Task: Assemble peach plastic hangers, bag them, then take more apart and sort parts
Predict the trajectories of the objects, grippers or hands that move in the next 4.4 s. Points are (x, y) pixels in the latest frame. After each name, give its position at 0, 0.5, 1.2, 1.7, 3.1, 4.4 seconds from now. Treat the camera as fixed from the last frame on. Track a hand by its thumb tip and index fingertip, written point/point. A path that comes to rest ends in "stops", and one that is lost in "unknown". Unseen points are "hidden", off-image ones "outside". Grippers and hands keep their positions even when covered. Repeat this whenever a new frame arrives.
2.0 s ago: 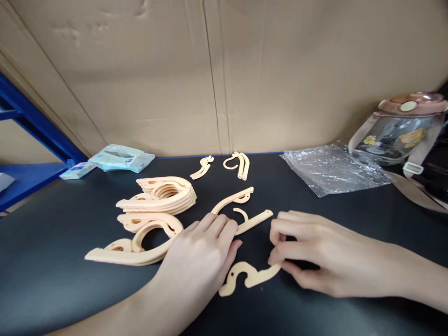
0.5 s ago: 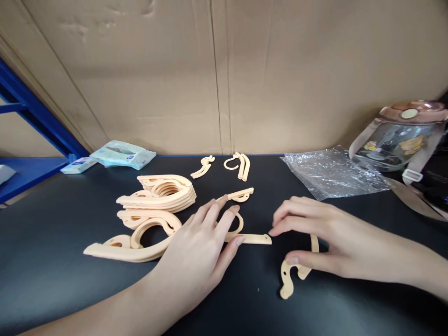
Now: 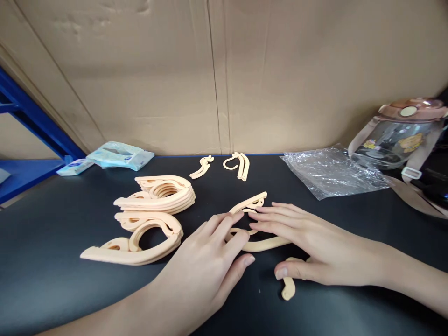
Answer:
peach folding hanger: (245, 231) (231, 228) (219, 222) (213, 225) stops
small peach hanger clip: (289, 278) (291, 290) (299, 265) (289, 227) (282, 243) (295, 250)
left hand: (247, 251)/(250, 243) (244, 242)/(233, 216) (260, 272)/(260, 264) (262, 269)/(264, 265) (260, 255)/(269, 243) (262, 251)/(270, 241)
right hand: (277, 280)/(250, 228) (278, 274)/(253, 254) (309, 294)/(291, 263) (288, 230)/(285, 235) (284, 248)/(297, 263) (283, 274)/(303, 283)

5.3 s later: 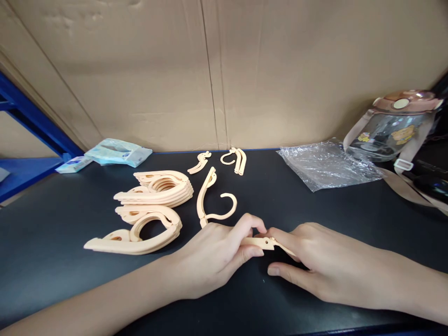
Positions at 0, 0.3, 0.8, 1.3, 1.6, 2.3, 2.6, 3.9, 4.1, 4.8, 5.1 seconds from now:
peach folding hanger: (211, 217) (210, 218) (211, 220) (210, 222) (213, 220) (254, 245) (259, 233) (272, 248) (271, 247) (151, 237) (136, 234)
small peach hanger clip: (284, 248) (283, 249) (281, 255) (287, 246) (262, 218) (278, 214) (283, 200) (252, 230) (252, 230) hidden hidden
left hand: (258, 244)/(263, 237) (258, 247)/(259, 243) (261, 251)/(251, 250) (253, 253)/(257, 249) (246, 253)/(263, 254) (224, 239)/(261, 226) (211, 237)/(257, 215) (258, 275)/(260, 214) (268, 283)/(264, 216) (143, 261)/(157, 203) (123, 242)/(136, 206)
right hand: (273, 267)/(275, 258) (273, 266)/(273, 255) (271, 263)/(259, 243) (270, 256)/(270, 237) (275, 255)/(273, 209) (298, 203)/(292, 211) (299, 188)/(291, 194) (273, 230)/(272, 236) (273, 235)/(272, 240) (277, 210)/(272, 211) (274, 212)/(269, 214)

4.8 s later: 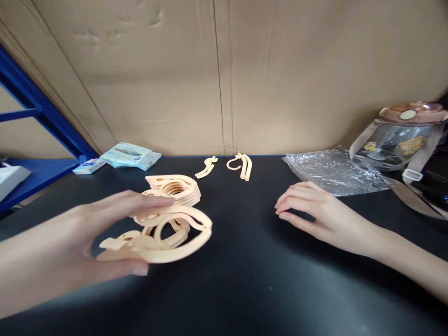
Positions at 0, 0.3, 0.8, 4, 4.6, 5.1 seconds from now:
peach folding hanger: (165, 238) (150, 234) (150, 233) (147, 230) stops
peach hanger hook: (232, 163) (232, 163) (232, 163) (232, 163) (233, 164) (267, 226)
peach hanger arm: (244, 167) (244, 167) (244, 167) (244, 167) (245, 163) (268, 198)
peach hanger arm: (250, 166) (250, 166) (250, 166) (250, 166) (249, 161) (273, 194)
small peach hanger clip: (206, 171) (206, 171) (206, 171) (206, 171) (215, 162) (250, 202)
small peach hanger clip: (209, 163) (209, 163) (209, 163) (209, 163) (217, 159) (252, 200)
left hand: (157, 261)/(170, 205) (139, 242)/(150, 207) (133, 243)/(142, 214) unknown
right hand: (284, 217)/(279, 218) (281, 219)/(276, 221) (280, 221)/(275, 223) (279, 228)/(271, 224) (240, 181)/(239, 175) (279, 216)/(278, 215)

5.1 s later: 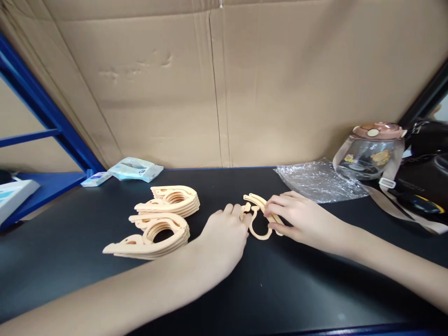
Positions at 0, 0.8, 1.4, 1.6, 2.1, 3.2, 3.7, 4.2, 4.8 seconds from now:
peach hanger hook: (259, 230) (259, 211) (269, 194) (269, 194) (266, 200) (268, 186) (269, 187) (268, 193) (262, 202)
peach hanger arm: (260, 205) (265, 215) (265, 215) (265, 215) (265, 215) (262, 250) (261, 245) (252, 244) (260, 253)
peach hanger arm: (264, 202) (273, 214) stops
small peach hanger clip: (244, 209) (241, 216) (236, 218) (239, 220) (240, 218) (227, 214) stops
small peach hanger clip: (246, 206) (241, 212) (239, 215) (239, 214) (240, 214) (235, 206) stops
left hand: (241, 231)/(247, 223) (232, 224)/(241, 221) (225, 226)/(238, 223) (228, 226)/(240, 222) (226, 222)/(236, 218) (259, 263)/(261, 253) (250, 250)/(255, 254) (259, 253)/(262, 242) (268, 258)/(272, 265)
right hand: (270, 220)/(269, 220) (270, 206)/(266, 208) (281, 192)/(280, 196) (280, 192)/(281, 197) (277, 202)/(278, 204) (275, 200)/(277, 204) (270, 203)/(274, 207) (271, 205)/(264, 200) (265, 215)/(257, 210)

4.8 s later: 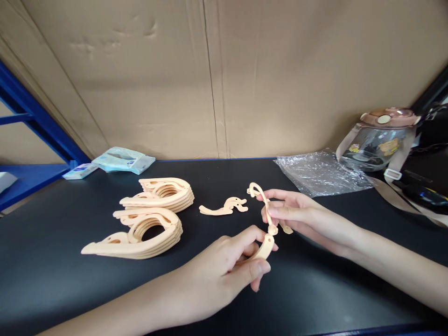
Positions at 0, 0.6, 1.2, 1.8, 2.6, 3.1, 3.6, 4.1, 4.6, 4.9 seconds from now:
peach hanger hook: (263, 197) (262, 204) (245, 194) (232, 183) (244, 194) (246, 195) (243, 194) (242, 193) (244, 200) (249, 202)
peach hanger arm: (259, 255) (259, 257) (245, 250) (224, 246) (218, 264) (218, 268) (222, 265) (223, 258) (225, 262) (230, 263)
peach hanger arm: (280, 221) (280, 221) (272, 207) (271, 193) (277, 226) (277, 228) (278, 230) (277, 230) (278, 231) (277, 225)
left hand: (268, 260)/(273, 268) (265, 263)/(266, 280) (263, 237)/(266, 236) (243, 218)/(251, 216) (252, 222)/(263, 220) (256, 227)/(266, 224) (258, 231)/(265, 231) (254, 225)/(260, 244) (257, 234)/(252, 260) (260, 240)/(256, 264)
right hand: (266, 212)/(255, 205) (261, 221)/(260, 216) (270, 201)/(269, 203) (280, 194)/(279, 200) (269, 234)/(293, 232) (268, 238)/(294, 232) (269, 239)/(299, 237) (263, 233)/(307, 232) (263, 235)/(307, 235) (266, 237)/(281, 221)

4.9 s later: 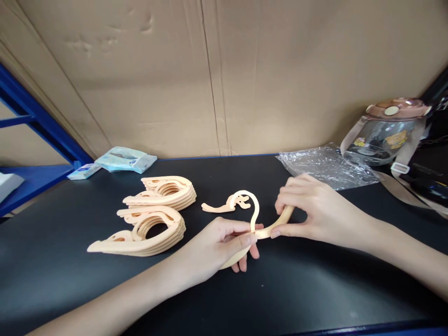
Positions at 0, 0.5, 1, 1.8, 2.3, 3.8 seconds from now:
peach hanger hook: (251, 198) (243, 201) (265, 186) (264, 196) (264, 195) (261, 198)
peach hanger arm: (234, 259) (245, 260) (265, 233) stops
peach hanger arm: (280, 221) (254, 199) (276, 188) (267, 190) (269, 190) (265, 192)
small peach hanger clip: (222, 208) (222, 208) (222, 208) (233, 208) (238, 201) (247, 238)
left hand: (263, 236)/(259, 259) (268, 242)/(266, 259) (250, 242)/(260, 236) (232, 210)/(242, 199) (221, 207)/(239, 200) (249, 242)/(237, 246)
right hand: (269, 233)/(285, 217) (265, 232)/(258, 225) (276, 196)/(278, 199) (269, 231)/(262, 223) (266, 242)/(266, 239) (268, 236)/(270, 234)

